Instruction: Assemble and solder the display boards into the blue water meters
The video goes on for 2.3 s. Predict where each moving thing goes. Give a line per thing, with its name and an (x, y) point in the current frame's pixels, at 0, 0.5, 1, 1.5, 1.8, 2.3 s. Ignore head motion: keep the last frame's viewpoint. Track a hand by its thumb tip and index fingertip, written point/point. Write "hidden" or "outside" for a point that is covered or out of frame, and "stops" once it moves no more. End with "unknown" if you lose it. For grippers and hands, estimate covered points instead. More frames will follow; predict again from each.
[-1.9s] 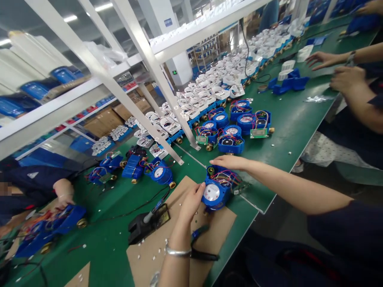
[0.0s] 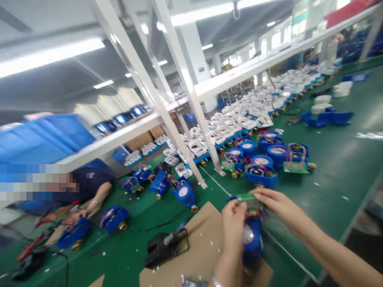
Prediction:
blue water meter: (251, 233) (251, 233) (251, 233) (248, 229) (246, 225) (247, 226)
left hand: (248, 201)/(248, 201) (250, 203)/(249, 201) (252, 202)/(251, 200) (240, 214)/(236, 213) (239, 212)/(241, 215) (240, 213)/(242, 214)

